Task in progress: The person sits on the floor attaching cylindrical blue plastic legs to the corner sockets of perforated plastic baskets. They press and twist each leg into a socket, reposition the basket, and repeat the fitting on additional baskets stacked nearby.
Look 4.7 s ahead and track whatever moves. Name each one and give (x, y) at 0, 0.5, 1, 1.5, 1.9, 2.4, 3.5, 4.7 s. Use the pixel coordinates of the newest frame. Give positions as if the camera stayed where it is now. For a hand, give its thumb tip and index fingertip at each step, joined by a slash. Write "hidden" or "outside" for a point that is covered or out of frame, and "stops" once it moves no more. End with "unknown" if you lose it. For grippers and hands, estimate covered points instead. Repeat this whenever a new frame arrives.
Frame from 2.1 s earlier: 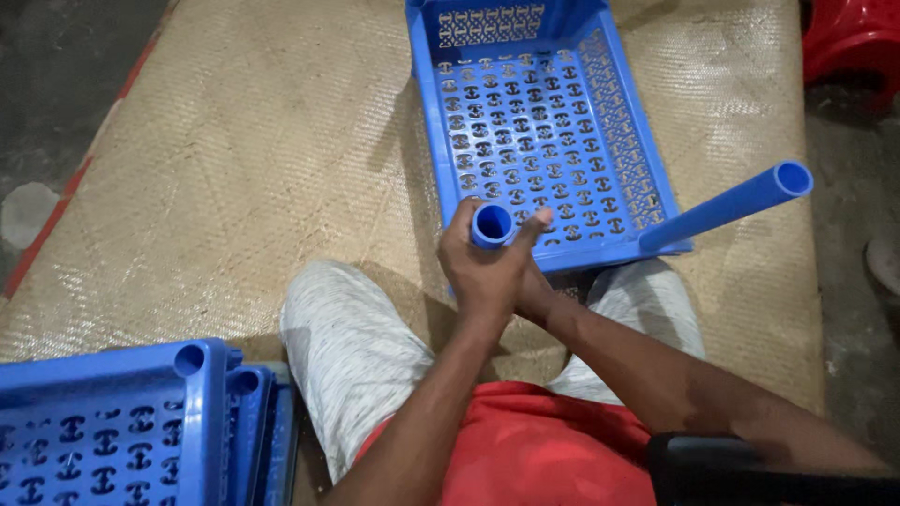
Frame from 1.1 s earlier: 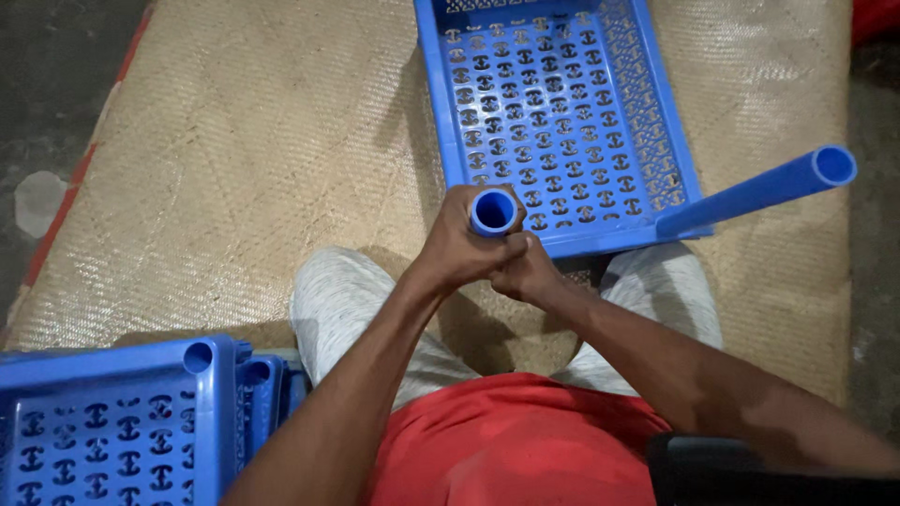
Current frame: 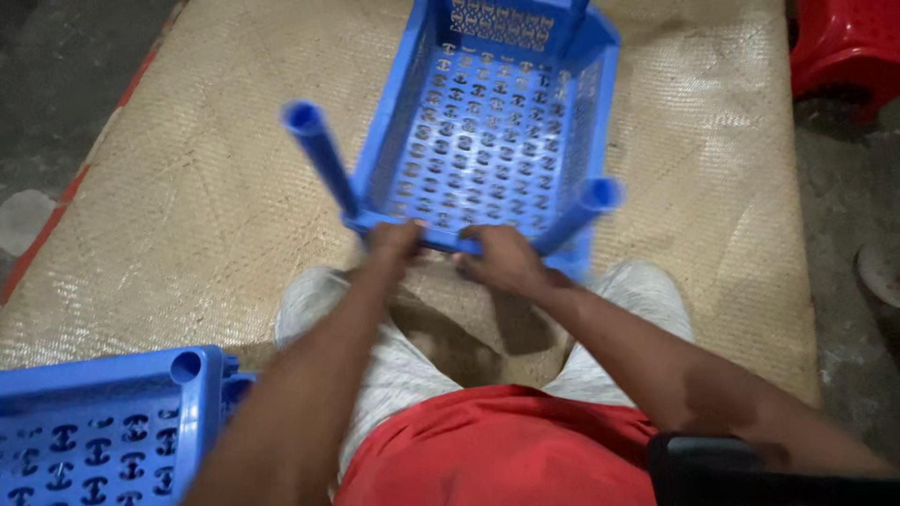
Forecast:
blue perforated basket with legs attached: (485, 134) (433, 123) (446, 121) (440, 126) (445, 135) (432, 138) (467, 132) (421, 119)
blue perforated plastic basket: (91, 439) (91, 439) (91, 439) (91, 439) (91, 439) (91, 439) (91, 439) outside
blue plastic tube leg: (325, 160) (225, 95) (228, 93) (217, 27) (228, 29) (215, 19) (311, 14) outside
left hand: (426, 220)/(417, 224) (446, 225)/(404, 182) (455, 193)/(411, 145) (324, 171)/(289, 130) (348, 207)/(312, 213) (452, 247)/(457, 232) (424, 238)/(413, 203) outside
right hand: (454, 262)/(462, 241) (443, 132)/(442, 120) (511, 259)/(495, 223) (428, 292)/(426, 242) (475, 254)/(469, 213) (539, 231)/(532, 197) (451, 246)/(451, 227) (93, 369)/(46, 326)

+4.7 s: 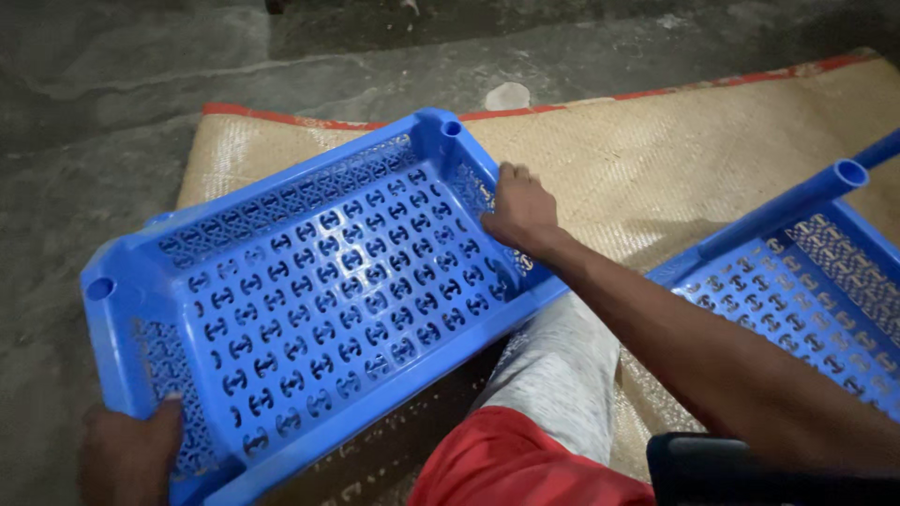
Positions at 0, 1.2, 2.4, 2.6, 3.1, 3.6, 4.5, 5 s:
blue perforated plastic basket: (330, 302) (595, 83) outside outside outside outside outside outside
left hand: (171, 407)/(124, 427) (405, 63)/(378, 60) outside outside outside outside (874, 129)/(880, 120) (749, 141)/(754, 131)
right hand: (489, 216)/(505, 176) outside outside outside outside outside outside outside

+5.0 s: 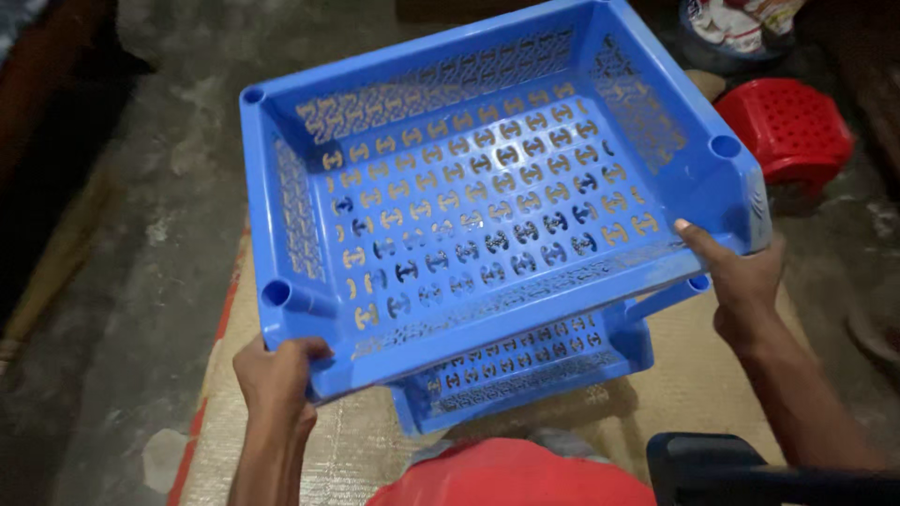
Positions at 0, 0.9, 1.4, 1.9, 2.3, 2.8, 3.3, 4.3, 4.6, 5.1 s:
blue perforated plastic basket: (485, 211) (503, 261) (501, 264) (485, 254) (461, 266) (454, 266) (458, 274) (439, 298) (439, 294) (448, 291)
left hand: (317, 352)/(309, 334) (354, 384)/(347, 370) (365, 372)/(348, 357) (398, 313)/(345, 294) (661, 237)/(606, 214) (656, 266)/(591, 225) (653, 278)/(594, 240) (606, 163)/(592, 156) (592, 179)/(583, 157) (620, 177)/(605, 151)
right hand: (683, 228)/(721, 211) (683, 272)/(695, 239) (681, 272)/(693, 239) (669, 266)/(675, 237) (663, 266)/(642, 252) (645, 286)/(624, 269) (645, 305)/(619, 291) (586, 184)/(580, 193) (586, 186)/(581, 194) (592, 208)/(610, 196)

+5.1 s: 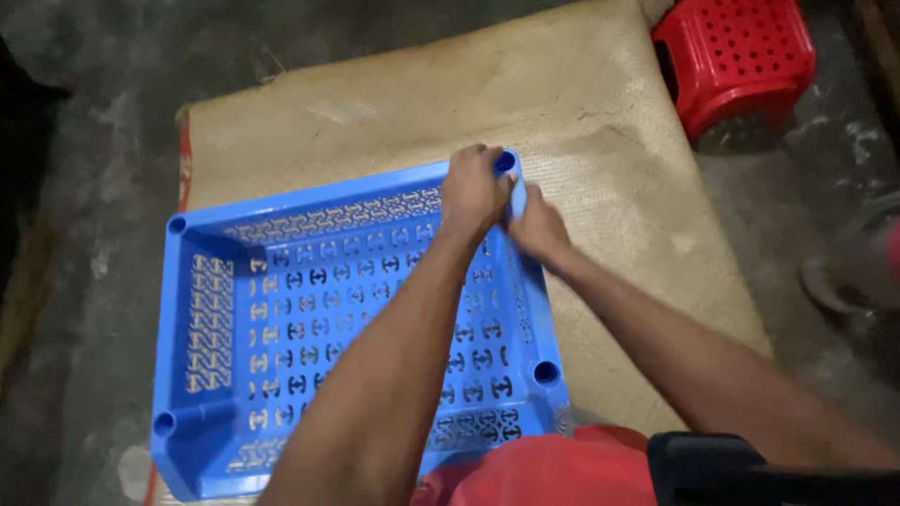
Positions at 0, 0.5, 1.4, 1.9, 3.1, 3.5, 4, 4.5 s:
blue perforated plastic basket: (352, 323) (412, 270) (420, 224) (420, 224) (507, 216) (515, 207) (509, 201) (477, 216)
left hand: (514, 179)/(497, 150) (269, 314)/(237, 294) (319, 354)/(344, 348) (321, 347)/(351, 339) (291, 221)/(320, 236) (316, 202)/(334, 212) (325, 254)/(362, 261) (369, 316)/(354, 321)
right hand: (499, 209)/(523, 189) (561, 197)/(576, 165) (289, 369)/(290, 271) (296, 367)/(311, 273) (310, 255)/(292, 198) (308, 253)/(293, 218) (304, 246)/(289, 197) (523, 235)/(514, 189)

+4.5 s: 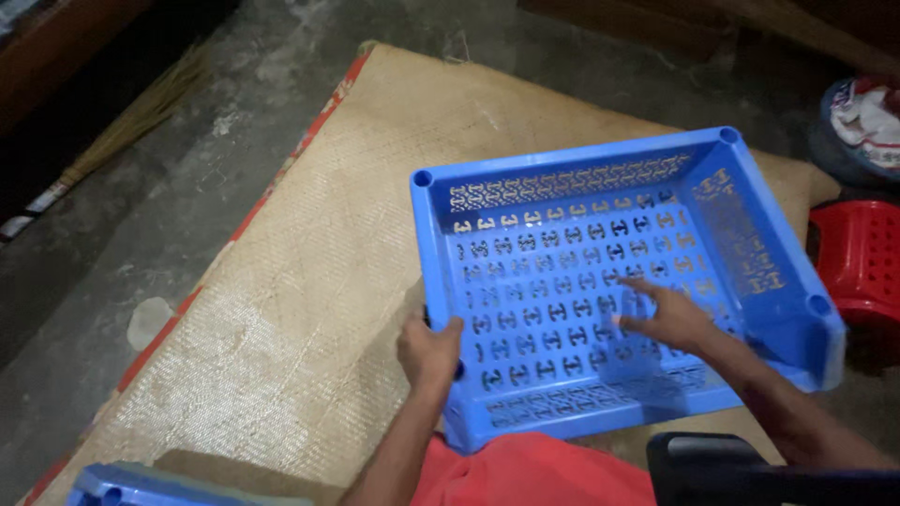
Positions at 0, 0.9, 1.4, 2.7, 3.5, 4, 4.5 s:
blue perforated plastic basket: (605, 288) (435, 253) (396, 239) stops
blue plastic tube leg: hidden hidden outside outside outside outside (133, 437)
left hand: (456, 318)/(435, 313) (269, 289)/(246, 285) (270, 483)/(271, 497) outside outside (210, 505)/outside (216, 437)/(196, 436)
right hand: (617, 324)/(625, 279) (486, 319)/(466, 286) (413, 307)/(408, 286) outside outside (168, 487)/(161, 445) (170, 362)/(182, 331)

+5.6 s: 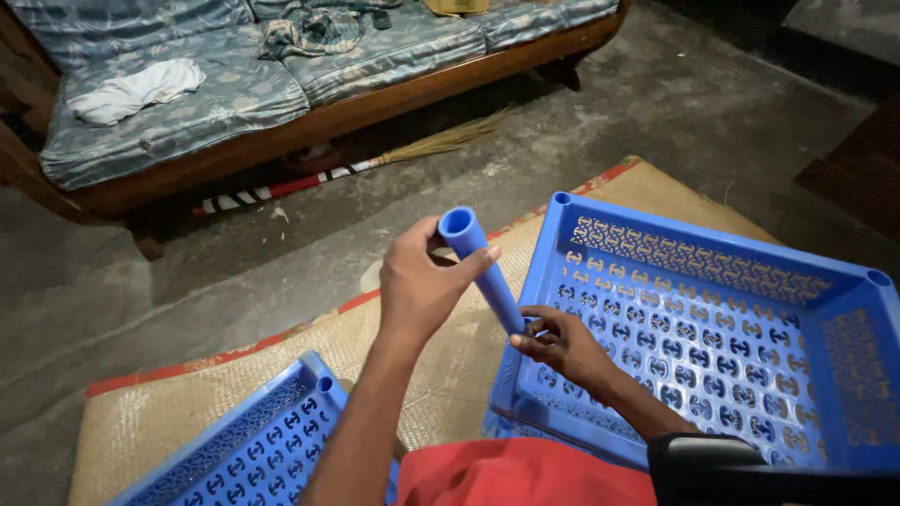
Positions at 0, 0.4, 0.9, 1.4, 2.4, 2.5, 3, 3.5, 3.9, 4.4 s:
blue perforated plastic basket: (696, 344) (693, 346) (700, 361) (700, 354) (703, 349) (709, 354) (708, 356) (704, 355) (705, 357) (711, 362)
blue plastic tube leg: (487, 274) (529, 264) (555, 267) (546, 269) (562, 273) (562, 275) (562, 282) (557, 298) (561, 288) (560, 279)
left hand: (493, 252)/(463, 234) (554, 261)/(524, 243) (572, 285)/(549, 239) (562, 287)/(543, 251) (614, 292)/(579, 274) (619, 279)/(583, 288) (603, 303)/(582, 300) (574, 321)/(560, 323) (585, 335)/(565, 322) (569, 325)/(561, 317)
right hand: (515, 340)/(517, 315) (517, 342)/(530, 323) (532, 344)/(529, 319) (530, 341)/(528, 315) (528, 341)/(536, 299) (537, 356)/(537, 323) (530, 367)/(532, 345) (516, 364)/(532, 335) (516, 367)/(541, 327) (517, 362)/(526, 343)

